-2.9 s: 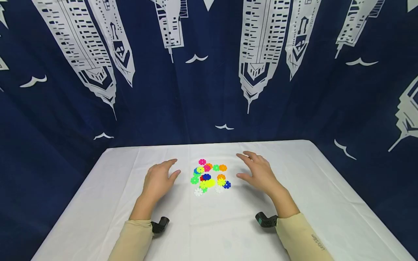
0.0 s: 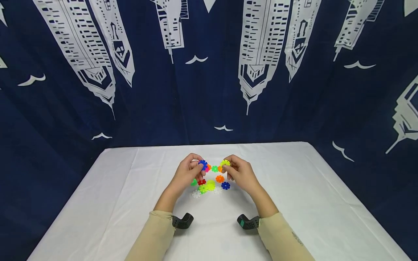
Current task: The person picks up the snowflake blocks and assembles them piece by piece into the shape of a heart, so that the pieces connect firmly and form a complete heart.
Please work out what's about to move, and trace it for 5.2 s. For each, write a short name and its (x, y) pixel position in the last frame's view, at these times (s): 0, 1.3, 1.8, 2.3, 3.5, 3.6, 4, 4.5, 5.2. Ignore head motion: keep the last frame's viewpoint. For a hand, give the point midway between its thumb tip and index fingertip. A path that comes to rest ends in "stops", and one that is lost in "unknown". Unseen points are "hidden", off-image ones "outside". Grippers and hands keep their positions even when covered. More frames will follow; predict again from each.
blue snowflake block: (203, 165) (212, 164) (213, 167) (214, 164) (206, 159) (206, 159) (208, 159) (211, 160) (214, 164)
yellow snowflake block: (225, 163) (220, 159) (220, 160) (220, 159) (215, 157) (215, 157) (217, 160) (219, 162) (217, 170)
blue snowflake block: (225, 186) (225, 186) (225, 186) (225, 186) (225, 185) (225, 185) (226, 185) (230, 171) (230, 155)
left hand: (208, 163) (216, 160) (216, 161) (217, 161) (212, 158) (211, 157) (213, 157) (215, 159) (219, 161)
right hand: (227, 166) (222, 160) (219, 162) (221, 159) (229, 184) (229, 185) (230, 185) (231, 174) (233, 154)

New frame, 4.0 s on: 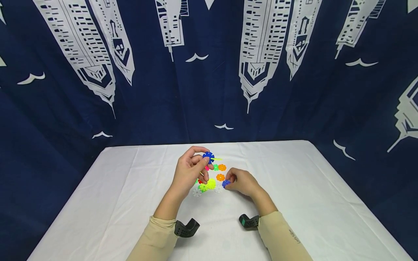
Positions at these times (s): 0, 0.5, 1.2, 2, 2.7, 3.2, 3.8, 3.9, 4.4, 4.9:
blue snowflake block: (208, 157) (211, 159) (214, 163) (216, 165) (214, 167) (214, 163) (210, 161) (211, 162) (209, 164) (204, 163)
yellow snowflake block: (217, 159) (220, 160) (218, 169) (219, 172) (215, 174) (219, 169) (218, 159) (219, 159) (218, 162) (212, 159)
blue snowflake block: (226, 183) (230, 170) (230, 154) (223, 160) (220, 164) (220, 157) (207, 153) (207, 154) (203, 159) (199, 159)
left hand: (214, 156) (216, 158) (219, 160) (220, 163) (218, 163) (219, 161) (214, 161) (215, 162) (221, 164) (215, 162)
right hand: (230, 184) (232, 172) (233, 153) (227, 160) (223, 162) (226, 157) (227, 158) stops

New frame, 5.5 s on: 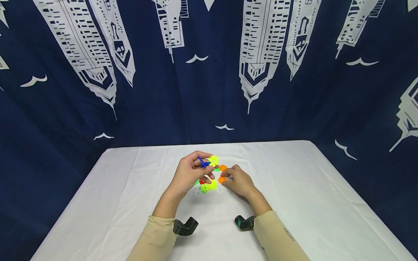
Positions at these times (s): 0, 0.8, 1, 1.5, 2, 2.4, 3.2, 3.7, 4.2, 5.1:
blue snowflake block: (206, 165) (205, 165) (205, 165) (205, 163) (207, 164) (208, 163) (215, 170) (217, 177) (210, 175) (207, 172)
yellow snowflake block: (214, 160) (213, 162) (213, 162) (213, 160) (215, 163) (216, 161) (221, 162) (218, 167) (210, 167) (205, 162)
blue snowflake block: (201, 162) (201, 162) (201, 163) (200, 161) (202, 161) (202, 160) (207, 163) (209, 177) (203, 175) (199, 172)
orange snowflake block: (222, 180) (227, 165) (231, 156) (230, 153) (223, 156) (223, 154) (224, 154) (218, 160) (210, 159) (205, 154)
left hand: (218, 163) (219, 164) (218, 163) (218, 161) (221, 164) (222, 162) (221, 160) (220, 163) (212, 158) (209, 151)
right hand: (226, 180) (230, 166) (234, 156) (233, 150) (226, 155) (226, 154) (229, 152) (225, 155) (223, 158) (216, 187)

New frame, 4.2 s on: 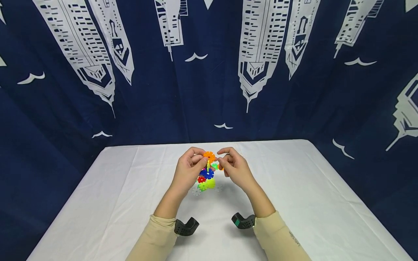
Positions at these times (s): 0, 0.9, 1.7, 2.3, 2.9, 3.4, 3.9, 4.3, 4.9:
blue snowflake block: (208, 173) (205, 170) (208, 171) (215, 175) (216, 180) (211, 180) stops
blue snowflake block: (202, 173) (198, 170) (200, 172) (205, 178) (207, 184) (202, 182) stops
yellow snowflake block: (210, 184) (211, 185) (218, 170) (225, 152) (221, 155) (217, 157) stops
right hand: (222, 157) (215, 186) (220, 173) (228, 150) (224, 155) (220, 157) (219, 157) (222, 155) (225, 157)

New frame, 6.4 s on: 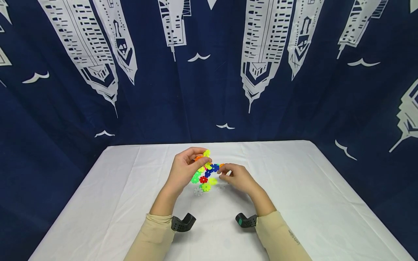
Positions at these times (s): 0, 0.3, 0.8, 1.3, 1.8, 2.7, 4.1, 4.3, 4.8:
blue snowflake block: (215, 168) (203, 169) (203, 172) (203, 172) (204, 172) (207, 175) stops
blue snowflake block: (208, 173) (199, 172) (199, 175) (199, 175) (198, 176) (200, 178) stops
yellow snowflake block: (206, 154) (208, 156) (210, 157) (210, 159) (210, 159) (213, 160) (210, 160) stops
white snowflake block: (219, 188) (219, 188) (222, 186) (224, 174) (225, 155) (221, 157) (218, 155) (216, 155) (214, 154)
right hand: (223, 176) (224, 187) (227, 187) (225, 176) (227, 156) (223, 154) (226, 151) (226, 152) (222, 172)

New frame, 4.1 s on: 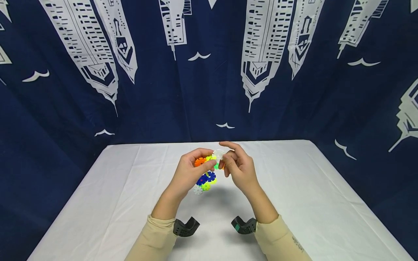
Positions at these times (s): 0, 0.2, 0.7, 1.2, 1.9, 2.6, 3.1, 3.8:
blue snowflake block: (210, 176) (209, 176) (209, 176) (210, 177) (210, 177) (210, 176) (209, 179) (204, 184)
yellow snowflake block: (207, 172) (207, 172) (206, 173) (207, 173) (207, 174) (207, 173) (204, 172) (202, 179)
blue snowflake block: (202, 180) (202, 179) (201, 179) (201, 180) (202, 180) (202, 180) (201, 183) (195, 188)
yellow snowflake block: (214, 182) (214, 182) (214, 182) (214, 182) (214, 182) (215, 181) (219, 172) (230, 150)
right hand: (226, 150) (226, 151) (222, 171) (218, 178) (217, 181) (219, 183) (223, 174) (231, 149)

